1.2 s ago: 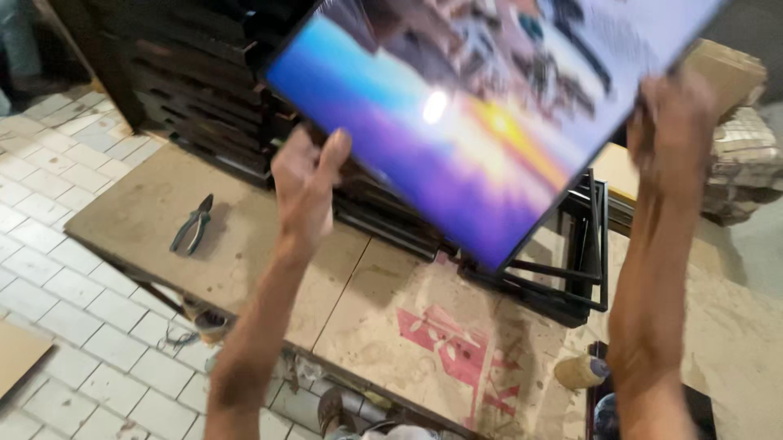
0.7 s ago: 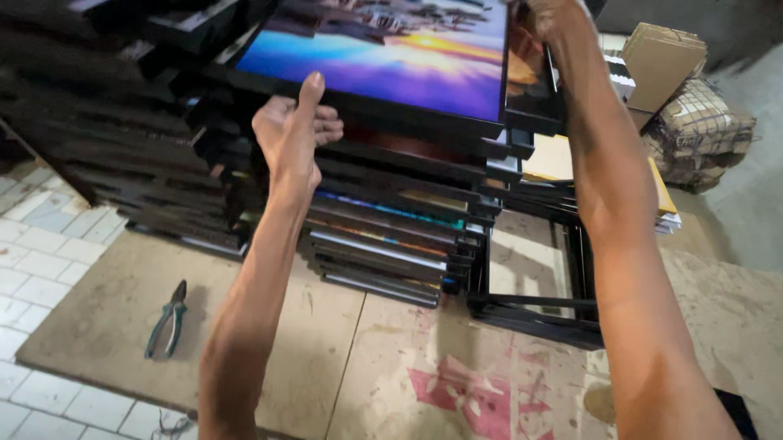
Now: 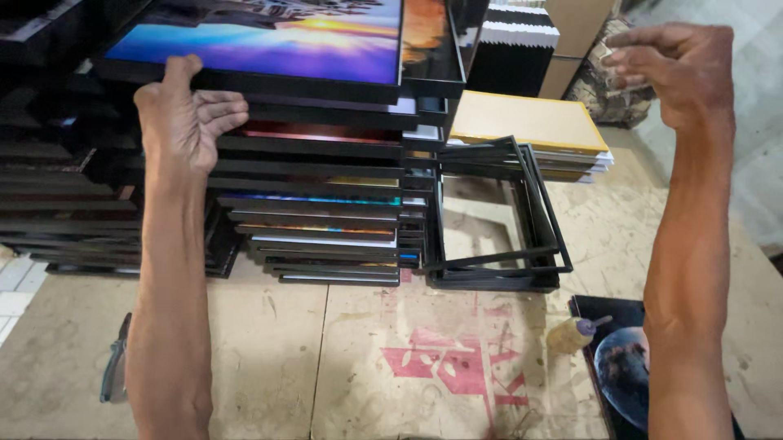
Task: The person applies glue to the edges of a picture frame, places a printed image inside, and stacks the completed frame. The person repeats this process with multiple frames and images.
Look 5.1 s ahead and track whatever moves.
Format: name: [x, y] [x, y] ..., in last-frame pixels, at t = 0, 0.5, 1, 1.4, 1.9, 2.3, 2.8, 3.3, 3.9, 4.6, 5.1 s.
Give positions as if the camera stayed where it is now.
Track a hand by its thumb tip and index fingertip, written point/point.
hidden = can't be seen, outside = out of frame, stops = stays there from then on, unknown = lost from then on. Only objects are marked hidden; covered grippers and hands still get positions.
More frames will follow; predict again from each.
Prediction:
framed purple sunset picture: [263, 31] [265, 58] [262, 52] [259, 48] hidden hidden hidden hidden hidden hidden hidden
empty black picture frame: [499, 205] [499, 205] [499, 205] [499, 205] [499, 205] [500, 218] [509, 212] [543, 255] [453, 380] [459, 368] [452, 375]
yellowish glue bottle with purple nozzle: [570, 335] [570, 335] [570, 335] [570, 335] [570, 335] [589, 344] [586, 346] [591, 330] outside [557, 342] [469, 373]
left hand: [187, 54]/[205, 66] [203, 53]/[220, 62] [171, 60]/[202, 72] [191, 47]/[206, 53] [219, 238]/[216, 242] [469, 280]/[468, 258] [463, 254]/[469, 245] [477, 310]/[461, 277] [358, 389]/[362, 394] outside/[373, 427] outside
right hand: [625, 51]/[620, 44] [626, 137]/[621, 132] [629, 195]/[621, 194] [592, 206]/[584, 202] [551, 300]/[547, 298] [564, 340]/[531, 324] [547, 346]/[546, 351] [567, 337]/[579, 327] outside [554, 372]/[548, 330] [481, 394]/[472, 372]

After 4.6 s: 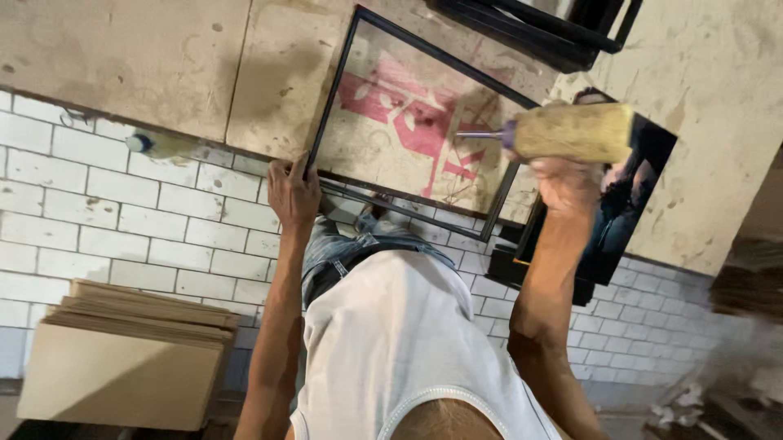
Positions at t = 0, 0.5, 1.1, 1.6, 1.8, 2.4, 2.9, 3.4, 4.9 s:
empty black picture frame: [422, 122] [401, 128] [386, 129] [380, 131] [377, 129] [379, 116] [386, 109] [408, 119] [413, 131]
yellowish glue bottle with purple nozzle: [569, 133] [433, 132] [375, 155] [368, 171] [372, 165] [387, 59] [375, 41] [520, 96] [493, 189]
left hand: [313, 167]/[305, 151] [334, 186]/[322, 183] [332, 189]/[321, 180] [331, 194]/[319, 183] [331, 192]/[319, 185] [331, 192]/[324, 181] [332, 189]/[325, 180] [323, 192]/[317, 178] [322, 191]/[314, 180]
right hand: [532, 164]/[559, 115] [434, 157]/[434, 131] [375, 166]/[378, 146] [365, 186]/[371, 153] [367, 179]/[371, 152] [380, 63]/[383, 58] [359, 47]/[391, 14] [499, 91]/[533, 79] [478, 205]/[489, 187]

